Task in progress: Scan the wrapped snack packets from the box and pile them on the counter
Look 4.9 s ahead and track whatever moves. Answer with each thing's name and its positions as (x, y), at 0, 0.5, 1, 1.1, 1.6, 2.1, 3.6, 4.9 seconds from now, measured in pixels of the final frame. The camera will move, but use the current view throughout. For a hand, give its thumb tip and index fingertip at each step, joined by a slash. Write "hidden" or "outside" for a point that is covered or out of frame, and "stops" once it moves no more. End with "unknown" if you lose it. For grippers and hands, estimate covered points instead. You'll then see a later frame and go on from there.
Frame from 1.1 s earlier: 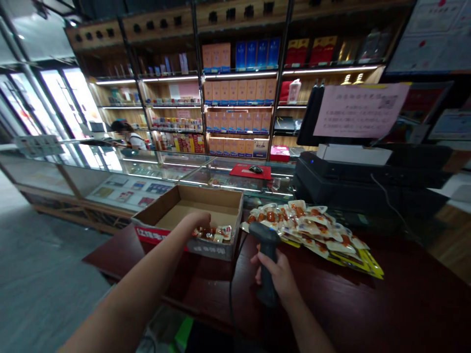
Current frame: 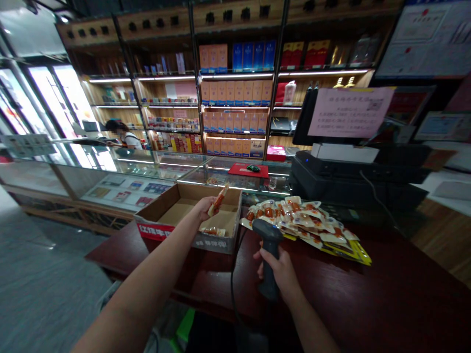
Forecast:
black barcode scanner: (269, 255) (266, 247) (270, 237) (270, 237) (285, 238) (325, 244) (273, 249) (259, 246)
wrapped snack packet: (219, 201) (227, 207) (229, 208) (229, 208) (236, 204) (274, 203) hidden hidden
wrapped snack packet: (215, 232) (215, 232) (215, 232) (215, 232) (215, 232) (215, 232) (216, 206) (231, 204)
left hand: (219, 201)/(219, 201) (233, 209)/(231, 208) (233, 209)/(231, 210) (233, 210)/(231, 210) (238, 205)/(237, 205) (272, 206)/(273, 208) (215, 205)/(211, 206) (233, 203)/(235, 206)
right hand: (260, 247)/(263, 245) (256, 242)/(257, 239) (261, 230)/(261, 235) (261, 230)/(260, 236) (276, 231)/(276, 232) (315, 234)/(313, 238) (265, 240)/(267, 240) (249, 245)/(250, 243)

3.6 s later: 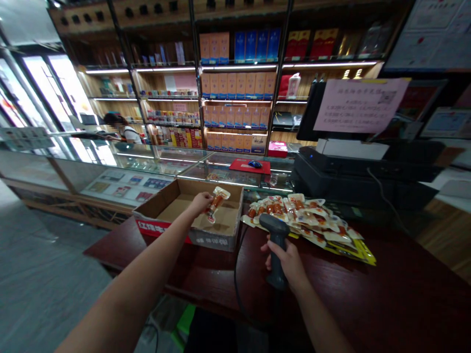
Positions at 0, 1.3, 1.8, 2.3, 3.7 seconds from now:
black barcode scanner: (276, 248) (261, 246) (283, 248) (336, 253) (282, 250)
wrapped snack packet: (216, 203) (231, 201) (237, 202) (282, 200) hidden
left hand: (215, 202)/(212, 203) (234, 200)/(236, 203) (240, 203)/(238, 203) (280, 202)/(279, 202) (218, 240)/(226, 240)
right hand: (268, 240)/(269, 239) (252, 245)/(252, 242) (274, 241)/(274, 238) (327, 243)/(320, 250) (273, 243)/(274, 241)

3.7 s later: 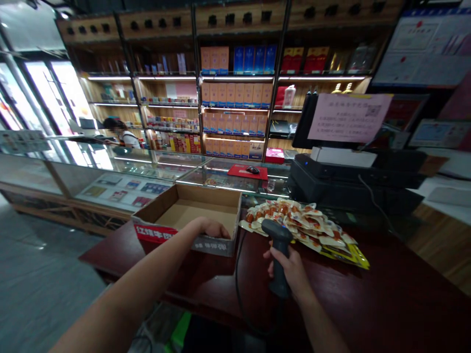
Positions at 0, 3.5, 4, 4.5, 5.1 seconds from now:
shallow cardboard box with red label: (190, 218) (186, 217) (191, 221) (193, 205) (188, 211)
white paper sheet: hidden hidden hidden (131, 216) (146, 223)
right hand: (270, 246)/(271, 245) (229, 220)/(238, 218) (229, 229)/(229, 230) (232, 231)/(230, 230) (223, 230)/(222, 231)

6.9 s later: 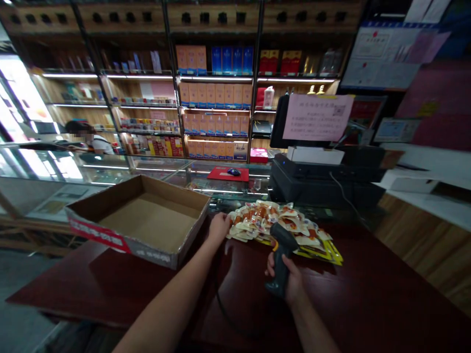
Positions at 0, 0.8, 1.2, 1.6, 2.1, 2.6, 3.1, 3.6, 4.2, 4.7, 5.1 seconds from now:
black barcode scanner: (281, 257) (272, 262) (262, 257) (264, 259) (263, 258) (233, 243) (226, 245) (280, 258) (277, 258) (256, 267) (251, 266)
wrapped snack packet: (233, 219) (228, 224) (227, 231) (229, 234) (229, 233) (190, 209) (181, 239) stops
wrapped snack packet: hidden hidden hidden hidden hidden hidden hidden hidden (236, 212) (219, 223) (221, 221)
left hand: (230, 217)/(228, 220) (228, 227)/(227, 223) (229, 235)/(228, 231) (231, 238)/(230, 233) (231, 238)/(230, 236) (192, 217)/(192, 212) (182, 208)/(181, 200) (257, 220)/(247, 217) (236, 221)/(232, 223) (219, 228)/(216, 231) (221, 228)/(217, 232)
right hand: (281, 253)/(274, 247) (270, 258)/(264, 251) (260, 252)/(256, 247) (257, 255)/(258, 254) (257, 255)/(257, 252) (224, 240)/(226, 242) (216, 242)/(220, 242) (276, 254)/(276, 255) (274, 256)/(273, 256) (247, 263)/(248, 258) (241, 263)/(244, 261)

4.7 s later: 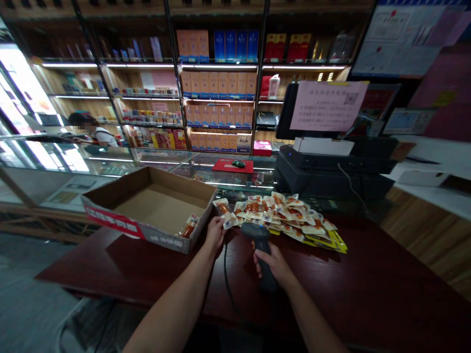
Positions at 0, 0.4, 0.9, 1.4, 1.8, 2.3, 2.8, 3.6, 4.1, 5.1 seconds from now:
black barcode scanner: (262, 254) (258, 252) (259, 250) (225, 233) (238, 234) (275, 237) (272, 237) (268, 238) (267, 238) (252, 233)
wrapped snack packet: (224, 213) (226, 212) (229, 212) (181, 196) (178, 222) stops
wrapped snack packet: hidden hidden hidden hidden hidden (250, 208) (236, 205) (234, 210) (219, 213) (182, 218)
left hand: (226, 217)/(222, 220) (227, 217)/(223, 221) (231, 218)/(226, 221) (174, 203)/(175, 203) (206, 195)/(206, 194) (252, 209)/(247, 210) (233, 212)/(232, 208) (234, 222)/(230, 215) unknown
right hand: (254, 249)/(255, 246) (249, 249)/(251, 248) (251, 245)/(252, 242) (216, 228)/(220, 229) (231, 230)/(234, 229) (270, 234)/(269, 236) (267, 235)/(266, 234) (262, 234)/(264, 240) (260, 233)/(262, 239) (244, 230)/(249, 231)

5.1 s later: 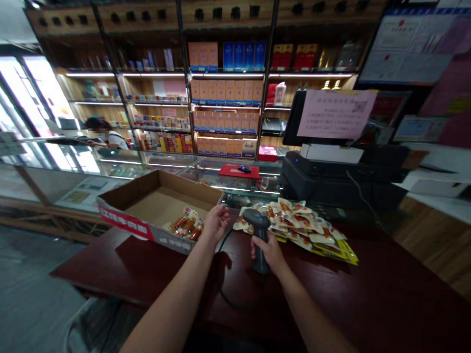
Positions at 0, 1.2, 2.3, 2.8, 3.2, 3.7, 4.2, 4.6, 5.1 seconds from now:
black barcode scanner: (260, 239) (279, 246) (277, 248) (235, 230) (240, 236) (274, 245) stops
wrapped snack packet: hidden (239, 221) (240, 222) (189, 197) (165, 221) stops
left hand: (221, 204)/(223, 206) (241, 231)/(236, 229) (242, 231)/(237, 229) (190, 204)/(184, 202) (205, 207)/(205, 202) (245, 222)/(237, 223) (239, 218)/(234, 215) stops
right hand: (252, 236)/(256, 237) (274, 243)/(275, 247) (270, 244)/(271, 249) (227, 228)/(229, 230) (233, 233)/(236, 236) (269, 241)/(269, 246) stops

